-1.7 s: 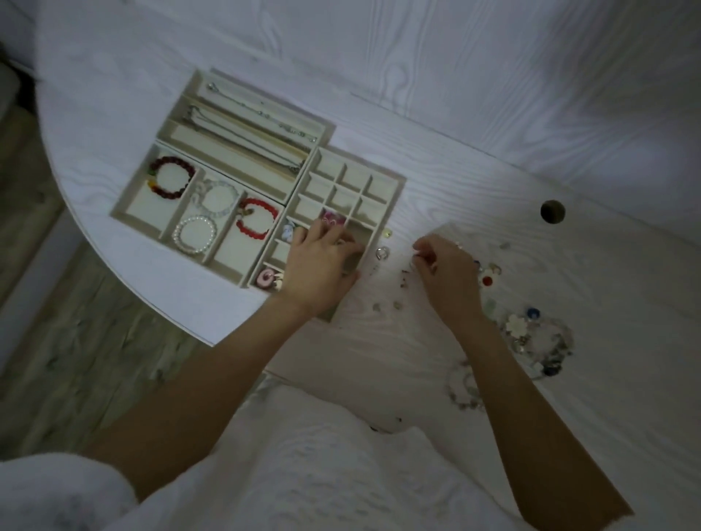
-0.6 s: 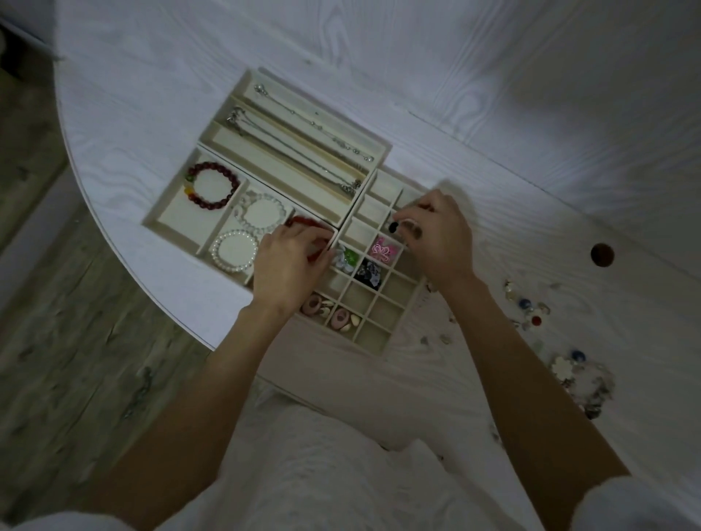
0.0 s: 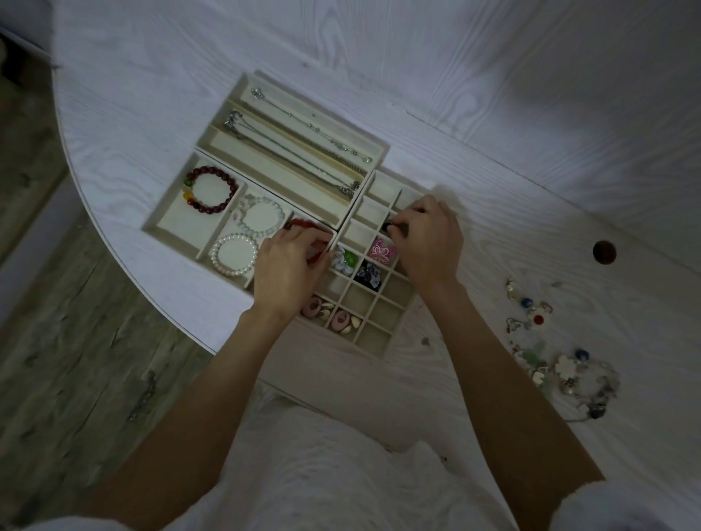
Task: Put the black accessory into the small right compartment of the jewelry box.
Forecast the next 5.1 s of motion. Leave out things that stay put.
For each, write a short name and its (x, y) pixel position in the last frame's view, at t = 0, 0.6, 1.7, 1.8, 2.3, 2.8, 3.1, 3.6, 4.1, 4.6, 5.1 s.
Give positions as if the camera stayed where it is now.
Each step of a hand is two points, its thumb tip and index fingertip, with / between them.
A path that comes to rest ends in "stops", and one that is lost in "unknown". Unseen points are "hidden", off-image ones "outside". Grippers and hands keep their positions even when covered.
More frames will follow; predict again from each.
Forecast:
silver dangling earring: hidden hidden (461, 321) (460, 323) (418, 261) (409, 262) (413, 266) (405, 265) stops
left hand: (332, 252)/(326, 238) (334, 252)/(332, 238) (439, 336)/(447, 290) (453, 346)/(466, 301) (412, 279)/(409, 250) (375, 277)/(393, 254) (381, 281)/(405, 259) (380, 275)/(397, 267) (381, 275)/(394, 264) (386, 279)/(405, 268) (402, 321)/(413, 289)
right hand: (394, 221)/(396, 218) (419, 236)/(418, 231) (477, 326)/(477, 323) (477, 327)/(477, 323) (431, 264)/(431, 264) (441, 268)/(435, 262) (430, 267)/(427, 272) (425, 274)/(425, 275) (421, 271)/(423, 274) (479, 315)/(474, 307) (441, 317)/(449, 297)

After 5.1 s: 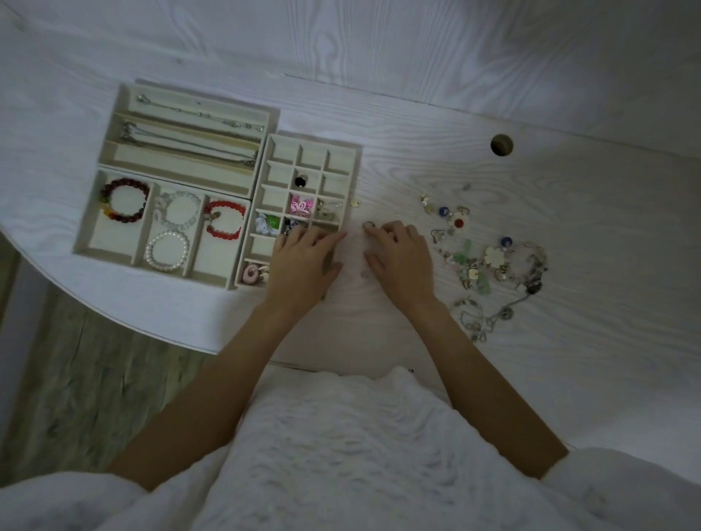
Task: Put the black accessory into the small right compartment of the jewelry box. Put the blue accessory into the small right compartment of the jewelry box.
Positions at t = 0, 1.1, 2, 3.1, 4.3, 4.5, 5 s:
round silver accessory: (369, 227) (372, 230) (327, 183) stops
dark blue stud earring: (425, 199) (425, 199) (425, 199) (425, 199) (423, 203) (367, 191) (335, 165)
left hand: (337, 264)/(338, 233) (340, 269)/(337, 238) (254, 216)/(251, 200) (344, 248)/(333, 223) (341, 255)/(336, 222) (341, 256)/(336, 223) (295, 227)/(291, 211)
right hand: (372, 251)/(374, 230) (376, 228)/(378, 228) (326, 180)/(329, 182) (456, 215)/(469, 201) (431, 203)/(427, 201) (370, 188)/(366, 187) (338, 157)/(337, 158)

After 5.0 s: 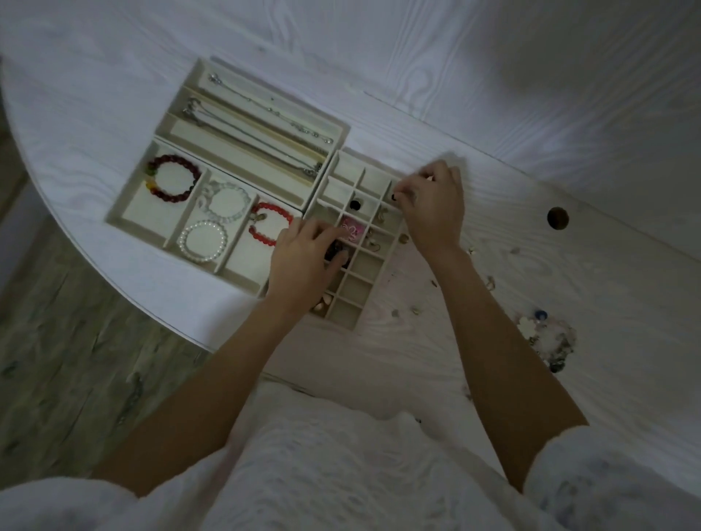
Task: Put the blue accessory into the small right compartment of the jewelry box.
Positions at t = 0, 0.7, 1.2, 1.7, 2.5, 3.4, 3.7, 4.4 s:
dark blue stud earring: (403, 239) (403, 239) (403, 239) (403, 241) (425, 233) (397, 202) stops
left hand: (340, 250)/(340, 233) (351, 245)/(350, 241) (354, 253)/(350, 243) stops
right hand: (400, 191)/(397, 191) (389, 194)/(391, 191) (413, 238)/(418, 230) (407, 243)/(411, 241) (425, 232)/(425, 229) (409, 193)/(402, 195) (407, 194)/(408, 197) (413, 193)/(404, 195)

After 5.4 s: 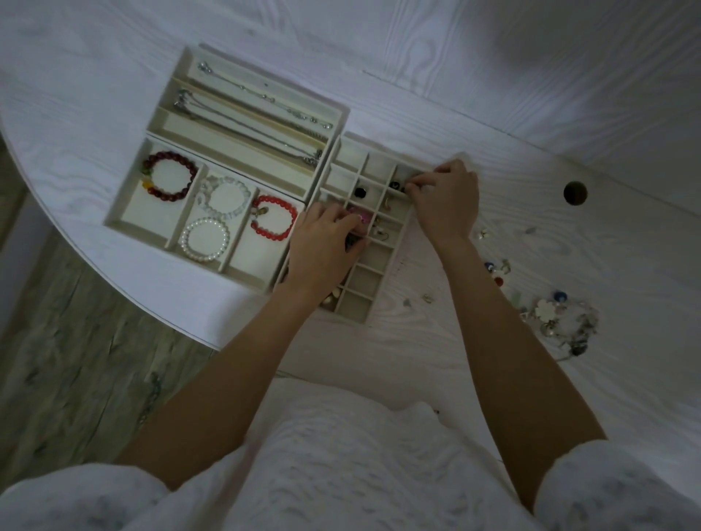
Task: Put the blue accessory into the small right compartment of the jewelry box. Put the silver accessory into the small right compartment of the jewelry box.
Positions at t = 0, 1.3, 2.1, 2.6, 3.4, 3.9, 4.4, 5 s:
silver pendant earring: (427, 298) (420, 264) (344, 173) (344, 180) (344, 179) (340, 183) (337, 181) (334, 179)
left hand: (363, 240)/(356, 234) (362, 240)/(354, 232) (306, 221)/(295, 206) stops
right hand: (411, 179)/(410, 176) (425, 263)/(429, 265) (346, 167)/(345, 170) (357, 159)/(357, 163) (349, 169)/(352, 169) (345, 173)/(353, 185) (340, 171)/(342, 177) (338, 169)/(342, 169)

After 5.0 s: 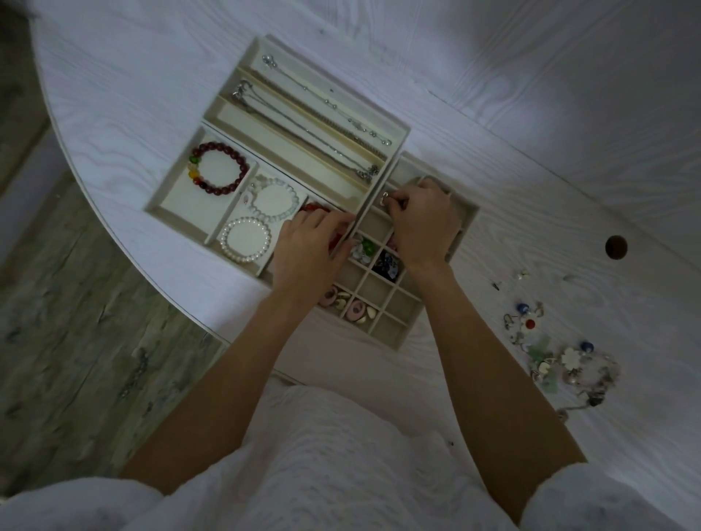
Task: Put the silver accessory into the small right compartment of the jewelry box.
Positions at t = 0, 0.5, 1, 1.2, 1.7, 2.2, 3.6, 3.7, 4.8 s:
small silver stud earring: (521, 275) (511, 279) (500, 283) (513, 278) (515, 298) (514, 290) (423, 197) stops
left hand: (350, 239)/(346, 218) (427, 284)/(419, 259) (432, 292)/(442, 258) (430, 290)/(440, 256) (434, 289)/(442, 256) (435, 289)/(445, 257) (354, 238)/(357, 217) stops
right hand: (392, 190)/(394, 190) (525, 288)/(527, 279) (512, 282)/(507, 280) (518, 281)/(514, 276) (534, 295)/(532, 289) (514, 293)/(513, 290) (435, 201)/(437, 201) (440, 195)/(448, 196) (440, 194)/(441, 201)

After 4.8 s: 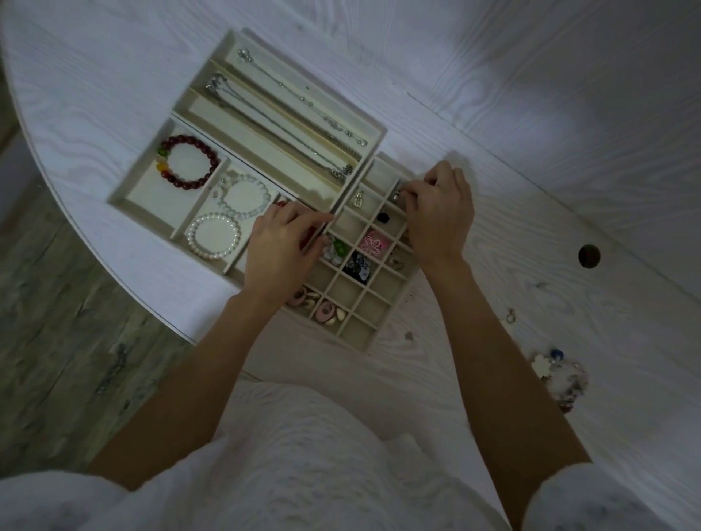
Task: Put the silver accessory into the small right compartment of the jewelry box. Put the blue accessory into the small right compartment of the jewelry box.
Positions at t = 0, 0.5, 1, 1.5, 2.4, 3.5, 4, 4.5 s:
blue bead earring: hidden (486, 316) (484, 312) (478, 343) (368, 330) (365, 325) hidden hidden
red bead earring: hidden (501, 330) (479, 335) (449, 343) (353, 332) stops
left hand: (325, 235)/(327, 216) (402, 304)/(400, 276) (395, 305)/(413, 274) (464, 364)/(461, 335) (338, 345)/(350, 333) (321, 344)/(348, 319) (323, 341)/(344, 322) (322, 340)/(342, 323)
right hand: (413, 196)/(414, 202) (501, 339)/(514, 327) (487, 316)/(490, 313) (468, 342)/(478, 348) (362, 338)/(364, 322) (366, 330)/(360, 324) (361, 331)/(363, 321) (369, 327)/(380, 304)

